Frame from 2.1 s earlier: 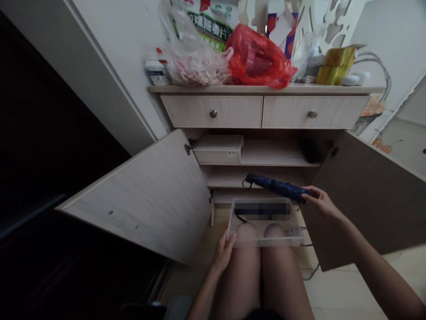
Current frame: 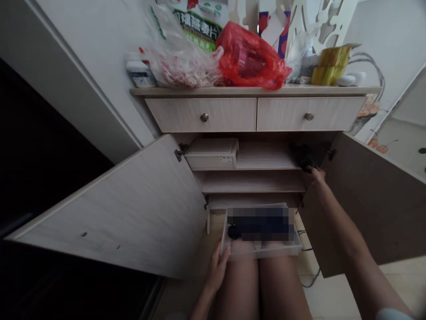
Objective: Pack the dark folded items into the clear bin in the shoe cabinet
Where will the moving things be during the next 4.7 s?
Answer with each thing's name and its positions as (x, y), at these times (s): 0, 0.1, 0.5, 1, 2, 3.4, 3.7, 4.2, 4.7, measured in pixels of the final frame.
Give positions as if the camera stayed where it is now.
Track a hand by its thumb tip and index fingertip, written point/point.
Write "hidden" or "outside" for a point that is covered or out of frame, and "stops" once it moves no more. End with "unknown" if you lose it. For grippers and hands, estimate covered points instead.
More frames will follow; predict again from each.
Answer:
navy blue folded umbrella: (260, 226) (260, 226) (260, 226) (260, 226) (260, 226) (260, 226) (260, 226) (294, 189) (287, 182)
black folded umbrella: (300, 162) (299, 163) (279, 208) (262, 243) (262, 244) hidden hidden (291, 201) (286, 195)
dark patterned folded umbrella: (258, 220) (258, 220) (258, 220) (258, 220) (258, 220) hidden hidden (300, 185) (291, 178)
clear plastic bin: (260, 232) (260, 233) (262, 235) (261, 235) (261, 235) (263, 232) (265, 230) (292, 197) (287, 189)
white plastic drawer case: (212, 154) (212, 154) (212, 154) (212, 154) (212, 154) hidden (238, 158) (218, 174) (224, 173)

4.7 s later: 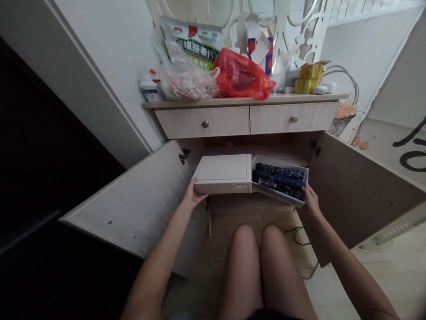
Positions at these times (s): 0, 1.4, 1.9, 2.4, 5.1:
white plastic drawer case: (224, 173) (252, 181) (251, 163) (249, 157) (249, 148)
left hand: (198, 179)/(198, 180) (224, 189)/(225, 190) (228, 166)/(226, 171) (231, 163)/(226, 164) (116, 265)/(118, 270)

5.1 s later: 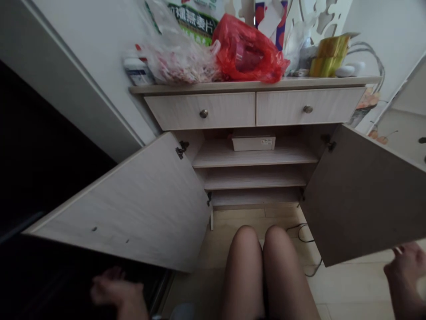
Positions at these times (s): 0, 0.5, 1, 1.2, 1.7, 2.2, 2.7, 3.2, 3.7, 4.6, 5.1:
left cabinet door: (141, 207) (156, 210) (203, 186) (214, 181) (216, 173) stops
right cabinet door: (363, 196) (342, 190) (316, 182) (303, 178) (293, 169) stops
left hand: (106, 272)/(109, 276) (134, 237)/(127, 249) (215, 211)/(214, 212) (237, 190)/(236, 193) (249, 170)/(249, 172) (250, 164)/(249, 166) (250, 165)/(252, 164) (251, 169)/(249, 164) (238, 169)/(236, 155) (247, 165)/(246, 155) (250, 158)/(252, 159)

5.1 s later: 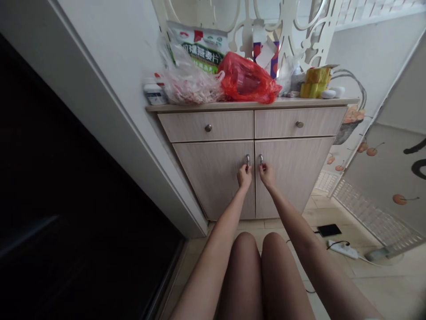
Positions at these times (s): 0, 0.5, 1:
left cabinet door: (218, 180) (217, 187) (203, 198)
right cabinet door: (290, 178) (295, 184) (311, 191)
left hand: (250, 167)/(252, 168) (239, 188)/(241, 190) (207, 217)/(207, 215)
right hand: (259, 164)/(258, 167) (273, 184)/(274, 185) (316, 212)/(314, 210)

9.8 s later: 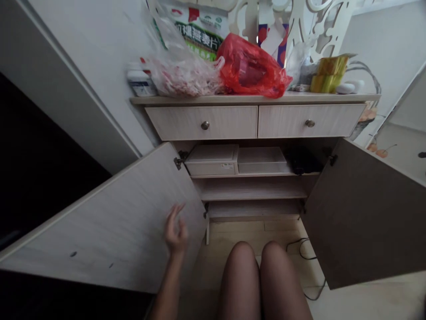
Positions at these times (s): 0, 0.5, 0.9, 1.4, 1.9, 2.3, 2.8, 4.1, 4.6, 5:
left cabinet door: (130, 224) (151, 222) (165, 221) (216, 193) (217, 186) stops
right cabinet door: (369, 213) (352, 211) (335, 209) (300, 191) (296, 182) (296, 182) (296, 181) (298, 184) stops

